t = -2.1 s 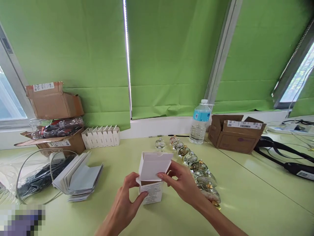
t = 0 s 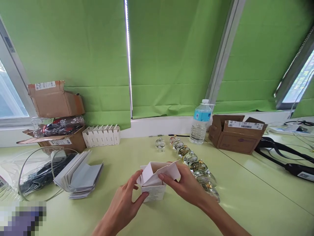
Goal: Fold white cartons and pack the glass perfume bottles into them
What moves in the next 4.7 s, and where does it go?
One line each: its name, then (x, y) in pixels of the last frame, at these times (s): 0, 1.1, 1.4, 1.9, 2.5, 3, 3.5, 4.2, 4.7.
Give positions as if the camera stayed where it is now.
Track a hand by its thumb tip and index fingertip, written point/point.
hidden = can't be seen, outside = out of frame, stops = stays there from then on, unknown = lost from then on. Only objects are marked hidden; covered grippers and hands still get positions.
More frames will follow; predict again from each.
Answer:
white printed perfume carton: (153, 192) (154, 191) (154, 191) (153, 191) (153, 188) (149, 182) (142, 175) (132, 164) (129, 161)
white folded card insert: (160, 174) (158, 171) (157, 171) (156, 171) (152, 175) (149, 175) (141, 167) hidden hidden
left hand: (144, 193)/(142, 172) (145, 193)/(145, 176) (145, 193)/(142, 174) (145, 193)/(141, 171) (145, 192)/(139, 168) (143, 188)/(137, 166) (135, 179)/(128, 161) (129, 176)/(129, 168) (126, 173)/(126, 166)
right hand: (161, 175)/(161, 179) (164, 168)/(161, 165) (163, 171)/(161, 161) (167, 171)/(166, 154) (167, 173)/(161, 171) (161, 180)/(155, 181) (162, 176)/(157, 162) (158, 181)/(152, 173) (157, 145)/(164, 140)

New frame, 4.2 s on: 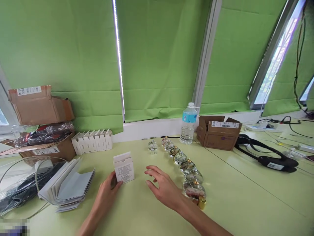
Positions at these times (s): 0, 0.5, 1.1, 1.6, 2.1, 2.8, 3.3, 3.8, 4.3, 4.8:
white printed perfume carton: (124, 168) (122, 165) (121, 163) (119, 162) stops
oval glass perfume bottle: (153, 146) (152, 145) (149, 143) (135, 166) (136, 167) stops
small spray nozzle: hidden hidden hidden (154, 153) hidden hidden (137, 152) (135, 157) (135, 159) (135, 160)
left hand: (121, 181)/(122, 172) (119, 178)/(118, 171) (117, 177)/(117, 170) (117, 174)/(112, 166) (122, 177)/(121, 177) (127, 182)/(129, 181) (127, 180)/(128, 174) (136, 171)/(134, 165) stops
right hand: (149, 182)/(144, 175) (148, 148)/(156, 142) (147, 146)/(154, 140) (132, 172)/(139, 159) (150, 152)/(151, 158) (155, 155)/(154, 155) (137, 152)/(135, 152) (138, 157)/(133, 158) (138, 158)/(133, 161) (136, 160)/(134, 163)

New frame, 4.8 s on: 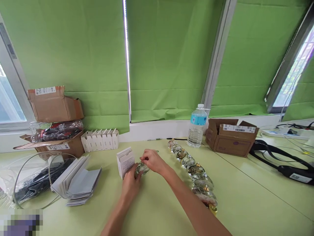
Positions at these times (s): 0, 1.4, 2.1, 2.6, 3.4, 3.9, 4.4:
silver perfume cap: (157, 153) (157, 153) (157, 153) (157, 153) (157, 153) (158, 154) (146, 150)
right hand: (143, 161)/(140, 164) (141, 164)/(142, 160) (142, 160)/(141, 160) (142, 160)/(145, 167) (159, 153)/(156, 146) (161, 160)/(155, 157) (148, 150)/(146, 147)

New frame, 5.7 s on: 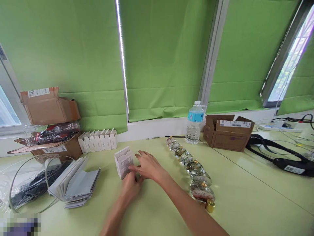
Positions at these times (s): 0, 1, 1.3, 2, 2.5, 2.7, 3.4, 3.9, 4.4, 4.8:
white printed perfume carton: (124, 162) (125, 161) (124, 162) (127, 162) (136, 167) (137, 167) stops
oval glass perfume bottle: hidden (146, 172) (146, 172) (149, 163) (136, 158) (138, 161) (135, 163) (135, 163) (136, 162) hidden
silver perfume cap: hidden (146, 162) (147, 162) (150, 155) (144, 153) (143, 158) (140, 161) hidden hidden hidden
left hand: (141, 177)/(141, 177) (125, 163)/(123, 157) (122, 164)/(119, 153) (124, 165)/(122, 155) (134, 170)/(132, 156) (134, 170)/(133, 156) (134, 170)/(133, 157) (133, 170)/(133, 158) (133, 168)/(130, 159) (133, 167)/(136, 161)
right hand: (130, 167)/(135, 159) (148, 175)/(148, 170) (149, 175)/(149, 170) (152, 165)/(153, 162) (143, 162)/(140, 158) (144, 165)/(143, 163) (141, 165)/(140, 167) (139, 167)/(135, 168) (145, 165)/(144, 164) (142, 165)/(141, 166)

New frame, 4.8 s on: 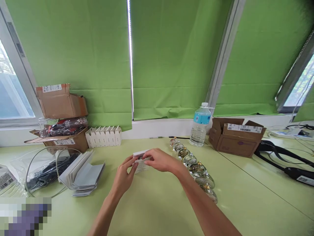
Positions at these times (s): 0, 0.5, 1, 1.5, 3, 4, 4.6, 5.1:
white printed perfume carton: (141, 163) (142, 162) (141, 162) (142, 162) (140, 162) (143, 163) (138, 147) (134, 134)
left hand: (137, 164)/(140, 158) (137, 160)/(134, 158) (135, 160)/(135, 153) (135, 158)/(137, 154) (137, 165)/(134, 155) (140, 168)/(138, 161) (135, 165)/(137, 168) (135, 165)/(137, 169)
right hand: (146, 162)/(144, 163) (149, 156)/(146, 148) (147, 155)/(145, 159) (146, 154)/(144, 157) (147, 159)/(148, 157) (145, 169)/(147, 157) (140, 152)/(141, 146) (136, 140)/(138, 138)

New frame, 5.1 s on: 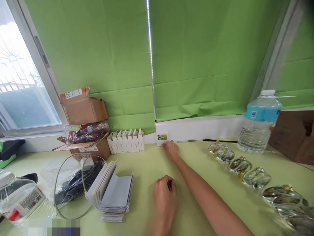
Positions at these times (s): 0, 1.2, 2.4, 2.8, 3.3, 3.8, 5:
white printed perfume carton: (141, 141) (183, 174) (218, 191) (218, 191) (218, 191) (218, 191) outside
white folded card insert: hidden hidden (107, 177) (149, 184) (202, 197) (194, 202) (222, 177)
left hand: (174, 182)/(177, 187) (178, 182)/(171, 170) (111, 188)/(111, 188) (131, 187)/(128, 172) outside/(190, 200) (191, 211)/(181, 191) (205, 201)/(200, 184)
right hand: (163, 145)/(165, 143) (183, 190)/(172, 178) outside outside/(187, 232) (215, 223)/(197, 206) (216, 219)/(196, 196) (240, 188)/(223, 169)

